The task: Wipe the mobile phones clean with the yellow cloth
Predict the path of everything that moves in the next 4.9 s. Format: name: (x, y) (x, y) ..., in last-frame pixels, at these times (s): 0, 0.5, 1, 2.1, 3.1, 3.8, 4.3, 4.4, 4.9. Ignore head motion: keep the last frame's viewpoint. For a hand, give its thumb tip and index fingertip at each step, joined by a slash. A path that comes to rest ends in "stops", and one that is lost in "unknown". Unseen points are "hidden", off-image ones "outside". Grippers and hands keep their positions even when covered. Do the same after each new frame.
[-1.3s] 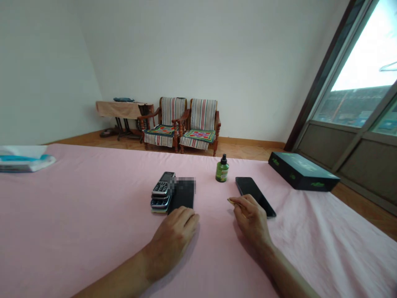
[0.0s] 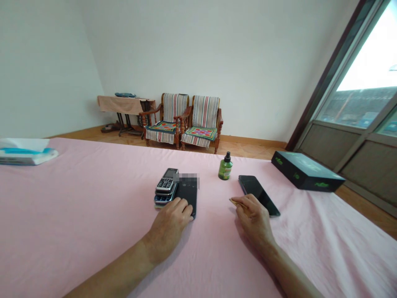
yellow cloth: (236, 202) (234, 202) (233, 203) (225, 220) (214, 217) (219, 208) (237, 242) (242, 252) (245, 215)
black smartphone with smudged screen: (187, 196) (188, 197) (188, 196) (196, 197) (193, 194) (195, 189) (209, 210) (213, 216) (215, 221)
left hand: (191, 217)/(191, 217) (180, 211)/(186, 210) (172, 214)/(177, 217) (200, 249)/(207, 221) (201, 249)/(208, 228) (202, 250)/(211, 238) (203, 248)/(204, 244) (205, 250)/(206, 239) (205, 250)/(213, 240)
right hand: (238, 204)/(230, 201) (238, 205)/(230, 203) (237, 207)/(228, 204) (213, 199)/(213, 195) (209, 201)/(205, 202) (207, 194)/(213, 202) unknown

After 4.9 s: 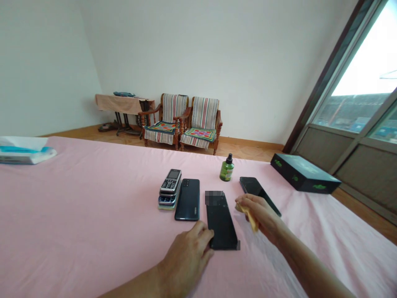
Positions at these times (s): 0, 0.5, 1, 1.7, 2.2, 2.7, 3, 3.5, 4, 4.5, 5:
yellow cloth: (248, 216) (212, 192) (211, 218) (206, 191) (207, 217) (213, 246) (224, 217) (212, 202) (226, 196) (214, 194) (217, 220)
left hand: (210, 250)/(217, 240) (212, 251)/(218, 242) (209, 253)/(215, 244) (212, 254)/(215, 253) (209, 254)/(212, 237) (213, 253)/(216, 226) (211, 257)/(217, 229) (216, 258)/(218, 241) (217, 254)/(219, 245) (215, 253)/(218, 241) (213, 253)/(216, 233)
right hand: (238, 201)/(236, 207) (214, 192)/(212, 196) (219, 225)/(210, 229) (210, 190)/(203, 194) (215, 220)/(204, 225) (225, 251)/(213, 254) (224, 211)/(216, 212) (214, 195)/(206, 198) (228, 191)/(221, 190) (219, 196)/(211, 196) (227, 225)/(214, 226)

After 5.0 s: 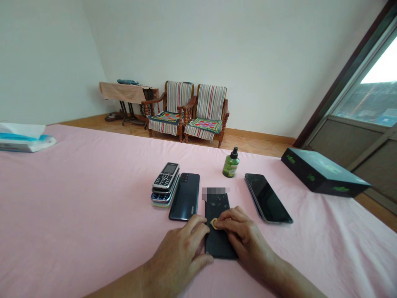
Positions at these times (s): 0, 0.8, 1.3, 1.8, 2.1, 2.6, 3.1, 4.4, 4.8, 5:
yellow cloth: (215, 223) (215, 191) (211, 208) (214, 243) (219, 226) (221, 192) (224, 213) (231, 210) (223, 190) (225, 196)
left hand: (209, 260)/(213, 238) (207, 261)/(212, 229) (208, 261)/(212, 231) (207, 260)/(211, 222) (207, 263)/(212, 226) stops
right hand: (227, 229)/(211, 230) (221, 193)/(212, 193) (221, 213)/(207, 212) (228, 254)/(210, 255) (232, 230)/(219, 233) (228, 194)/(219, 195) (233, 218)/(221, 219) (238, 214)/(228, 212) (229, 190)/(220, 191) (230, 197)/(221, 199)

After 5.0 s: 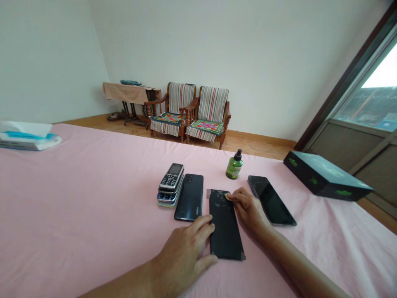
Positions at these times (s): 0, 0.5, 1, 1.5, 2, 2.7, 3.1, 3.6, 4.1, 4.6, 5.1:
yellow cloth: (229, 197) (237, 248) (221, 193) (215, 212) (214, 248) (219, 251) (221, 253) (243, 245) (256, 248) (247, 247) (243, 249)
black smartphone with smudged screen: (225, 225) (224, 225) (224, 224) (222, 226) (222, 221) (222, 222) (223, 221) (223, 223) (222, 219) (224, 217) (221, 215)
left hand: (213, 260)/(218, 229) (212, 257)/(217, 227) (211, 256)/(216, 227) (210, 254)/(216, 228) (210, 255)/(217, 228) (205, 256)/(215, 228) (204, 254)/(216, 227) (205, 251)/(213, 239) (205, 252)/(214, 225) (218, 239)/(215, 222) (210, 219)/(202, 226)
right hand: (234, 199)/(226, 200) (247, 258)/(233, 258) (228, 194)/(218, 194) (222, 214)/(211, 216) (229, 259)/(214, 261) (226, 260)/(218, 266) (228, 263)/(221, 277) (251, 248)/(240, 253) (246, 233)/(242, 236) (237, 231)/(235, 234) (236, 240)/(229, 244)

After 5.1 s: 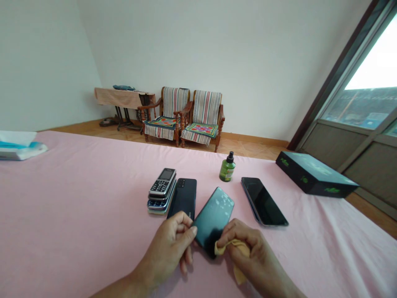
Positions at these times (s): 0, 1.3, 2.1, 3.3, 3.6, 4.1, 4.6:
yellow cloth: (234, 255) (219, 212) (200, 248) (233, 211) (242, 204) (230, 215) (210, 242)
left hand: (201, 225)/(193, 233) (204, 253)/(210, 258) (197, 250)/(202, 243) (196, 248)/(208, 250) (194, 245)/(207, 244) (191, 238)/(201, 239) (190, 239)/(200, 244)
right hand: (227, 246)/(220, 250) (228, 219)/(217, 214) (213, 259)/(196, 251) (238, 208)/(227, 197) (239, 198)/(232, 192) (235, 207)/(224, 197) (216, 233)/(201, 216)

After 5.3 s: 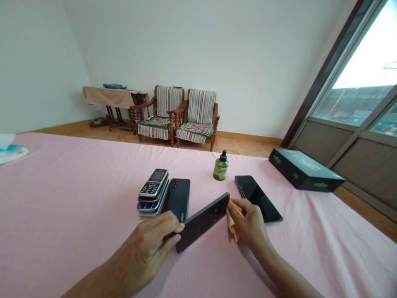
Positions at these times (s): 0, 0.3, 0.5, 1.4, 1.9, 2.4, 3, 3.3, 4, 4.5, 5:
yellow cloth: (233, 219) (233, 215) (232, 216) (230, 220) (229, 221) (234, 229) (229, 230) (233, 233) (227, 259) (202, 245) (185, 240)
black smartphone with smudged screen: (203, 223) (203, 222) (202, 222) (201, 221) (197, 223) (199, 225) (209, 227) (217, 226) (206, 242) (214, 230) (219, 229)
left hand: (175, 233)/(183, 237) (174, 232)/(184, 236) (175, 233)/(184, 239) (175, 234)/(183, 234) (180, 224)/(179, 223) (180, 222)/(173, 221) (204, 267)/(190, 262) (197, 249)/(191, 251) (190, 233)/(192, 235) (191, 234)/(191, 241) (193, 237)/(189, 250)
right hand: (227, 200)/(223, 203) (230, 201)/(226, 201) (229, 199)/(224, 200) (226, 206)/(225, 217) (225, 207)/(221, 214) (221, 210)/(227, 228) (218, 206)/(220, 224) (223, 210)/(233, 229) (220, 234)/(214, 233) (208, 234)/(196, 226) (198, 254)/(185, 235)

